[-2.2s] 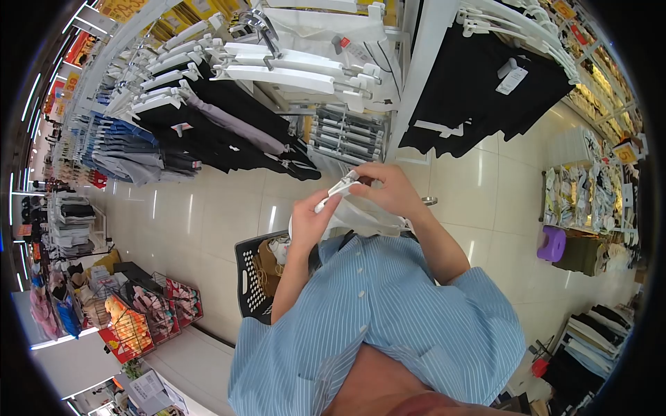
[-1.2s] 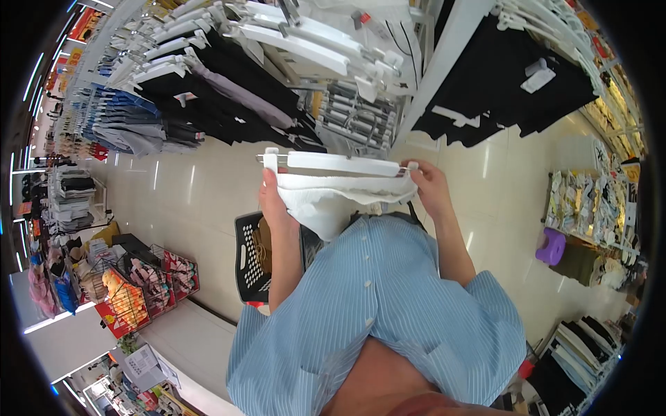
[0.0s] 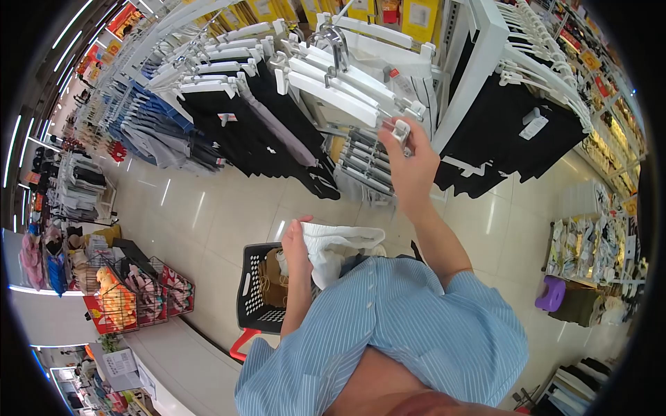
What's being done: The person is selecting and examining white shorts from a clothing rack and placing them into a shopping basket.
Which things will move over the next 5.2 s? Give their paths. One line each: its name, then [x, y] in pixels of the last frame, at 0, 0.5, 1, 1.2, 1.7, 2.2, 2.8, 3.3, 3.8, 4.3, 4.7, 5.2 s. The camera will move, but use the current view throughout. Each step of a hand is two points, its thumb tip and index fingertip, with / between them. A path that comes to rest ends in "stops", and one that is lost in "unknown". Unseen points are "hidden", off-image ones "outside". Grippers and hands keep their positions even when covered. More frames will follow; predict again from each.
white shorts with black trim: [333, 245] [325, 236] [314, 215] [338, 217] [387, 202] [366, 206] [355, 210] [344, 230] [371, 213] [368, 199] [376, 216] [367, 215]
left hand: [294, 220]/[310, 219] [285, 211]/[301, 212] [261, 173]/[282, 175] [262, 168]/[272, 172] [330, 217]/[326, 203] [311, 199]/[302, 201] [321, 203]/[312, 182] [349, 211]/[346, 191] [328, 241]/[326, 234] [353, 230]/[359, 215] [364, 208]/[375, 208] [344, 200]/[364, 199]
right hand: [384, 134]/[396, 119] [411, 141]/[450, 122] [380, 216]/[376, 206] [405, 203]/[405, 197] [434, 166]/[429, 166] [433, 172]/[433, 170] [431, 179]/[429, 165] [367, 220]/[367, 215] [407, 173]/[403, 169] [379, 162]/[369, 170] [372, 171]/[364, 182] [391, 199]/[388, 199]

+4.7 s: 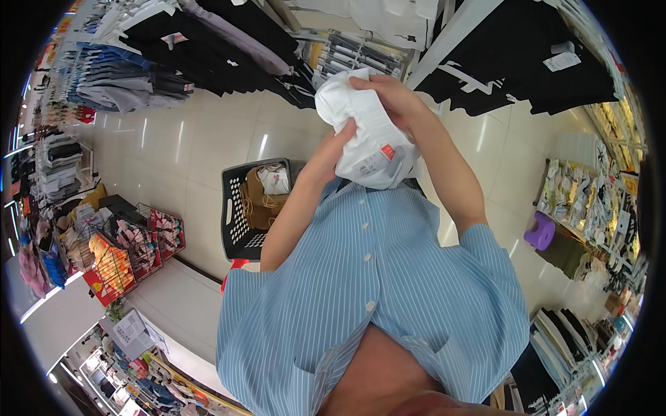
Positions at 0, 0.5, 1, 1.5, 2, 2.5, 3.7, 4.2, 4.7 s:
white shorts with black trim: [364, 130] [352, 128] [336, 116] [307, 108] [321, 114] [320, 115] [219, 187] [185, 222] [210, 218]
black barcode scanner: hidden hidden hidden [424, 181] [392, 149] [417, 136] hidden hidden hidden
left hand: [348, 119]/[362, 119] [322, 110]/[348, 109] [319, 115]/[327, 108] [304, 117]/[300, 103] [333, 128]/[326, 113] [319, 134]/[319, 116] [239, 194]/[240, 180] [197, 203]/[183, 182] [215, 210]/[205, 204]
right hand: [358, 73]/[347, 87] [383, 109]/[379, 108] [416, 148]/[425, 157] [422, 184]/[420, 190] [394, 168]/[397, 163] [414, 147]/[416, 146] [223, 191]/[216, 183] [202, 216]/[188, 215] [217, 185]/[209, 182]

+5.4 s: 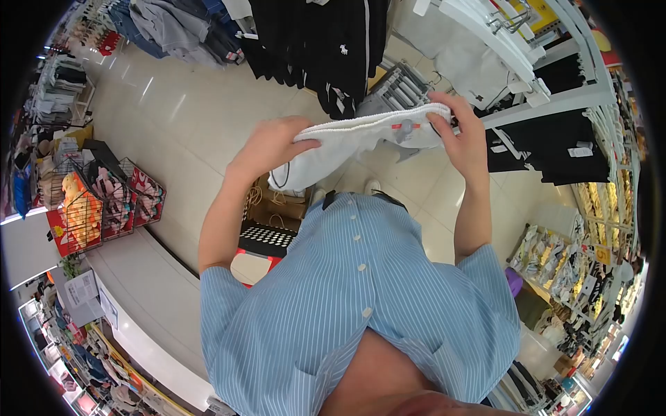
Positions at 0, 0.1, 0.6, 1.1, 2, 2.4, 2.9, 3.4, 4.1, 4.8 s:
white shorts with black trim: [354, 144] [358, 142] [379, 122] [385, 132] [367, 143] [361, 151] [342, 163] [331, 166] [366, 143] [355, 147]
left hand: [315, 143]/[310, 133] [318, 150]/[313, 139] [312, 127]/[309, 121] [315, 132]/[317, 123] [267, 96]/[265, 86] [267, 97]/[267, 88] [361, 87]/[373, 83] [366, 113]/[379, 108] [343, 158]/[347, 139] [321, 122]/[319, 122]
right hand: [434, 115]/[433, 96] [434, 111]/[434, 94] [457, 107]/[459, 93] [460, 123]/[464, 110] [462, 173]/[469, 166] [467, 205]/[464, 197] [370, 213]/[359, 204] [371, 134]/[371, 122] [403, 65]/[394, 69] [390, 126]/[384, 127]

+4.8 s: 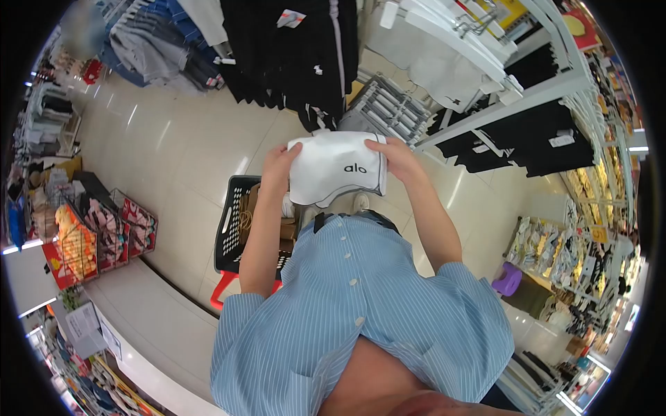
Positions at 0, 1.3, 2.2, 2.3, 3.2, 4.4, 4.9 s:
white shorts with black trim: [336, 166] [358, 182] [278, 238] [271, 244] [272, 210] [282, 200] [279, 199]
black shopping basket with red handle: [248, 224] [248, 224] [248, 224] [248, 224] [233, 232] [249, 230] [251, 230]
left hand: [300, 146]/[299, 145] [342, 196]/[338, 200] [243, 238]/[257, 224] [236, 237]/[247, 224] [219, 294]/[221, 298] stops
right hand: [368, 143]/[363, 144] [386, 167]/[368, 175] [292, 237]/[289, 222] [288, 246]/[284, 233] [272, 210]/[276, 202] [290, 206]/[295, 202] [293, 211]/[288, 205]

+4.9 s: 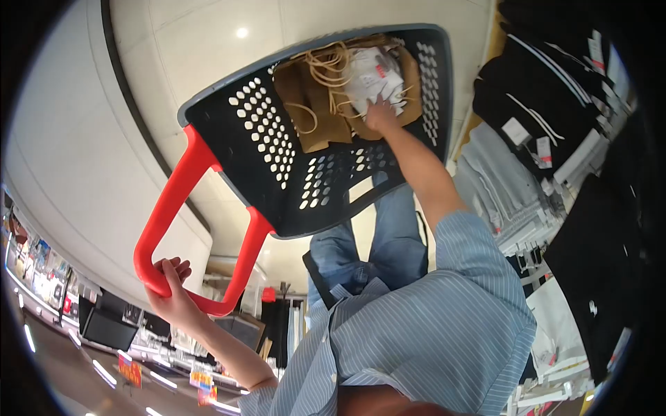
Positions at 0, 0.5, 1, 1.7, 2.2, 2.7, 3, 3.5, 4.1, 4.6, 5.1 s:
white shorts with black trim: [373, 79] [415, 116] stops
black shopping basket with red handle: [317, 130] [342, 156] [364, 168] [455, 306] stops
white shorts with black trim: [557, 328] [557, 328] [557, 328] [557, 328] [557, 328] [557, 328] [557, 328] [549, 336] [542, 326] [478, 313] [479, 315]
white clip hanger: hidden hidden hidden [557, 396] [557, 396] [557, 396] [557, 395] [548, 402] [540, 398] [494, 381] [492, 381]
left hand: [164, 263]/[164, 261] [170, 284]/[168, 277] [175, 271]/[167, 258] [510, 349]/[521, 335] [496, 335]/[500, 324] [500, 331]/[504, 320] [489, 331]/[492, 319] [484, 337]/[488, 326] [480, 334]/[485, 321] [513, 363]/[535, 355] [507, 379]/[507, 373]
right hand: [369, 116]/[370, 98] [441, 255]/[441, 252] [401, 300]/[395, 301] [519, 364]/[524, 356] [541, 379]/[534, 386] [552, 380]/[550, 374] [551, 377]/[552, 371] [541, 384]/[546, 375] [523, 376]/[530, 367] [475, 366]/[476, 361] [476, 362]/[476, 355]

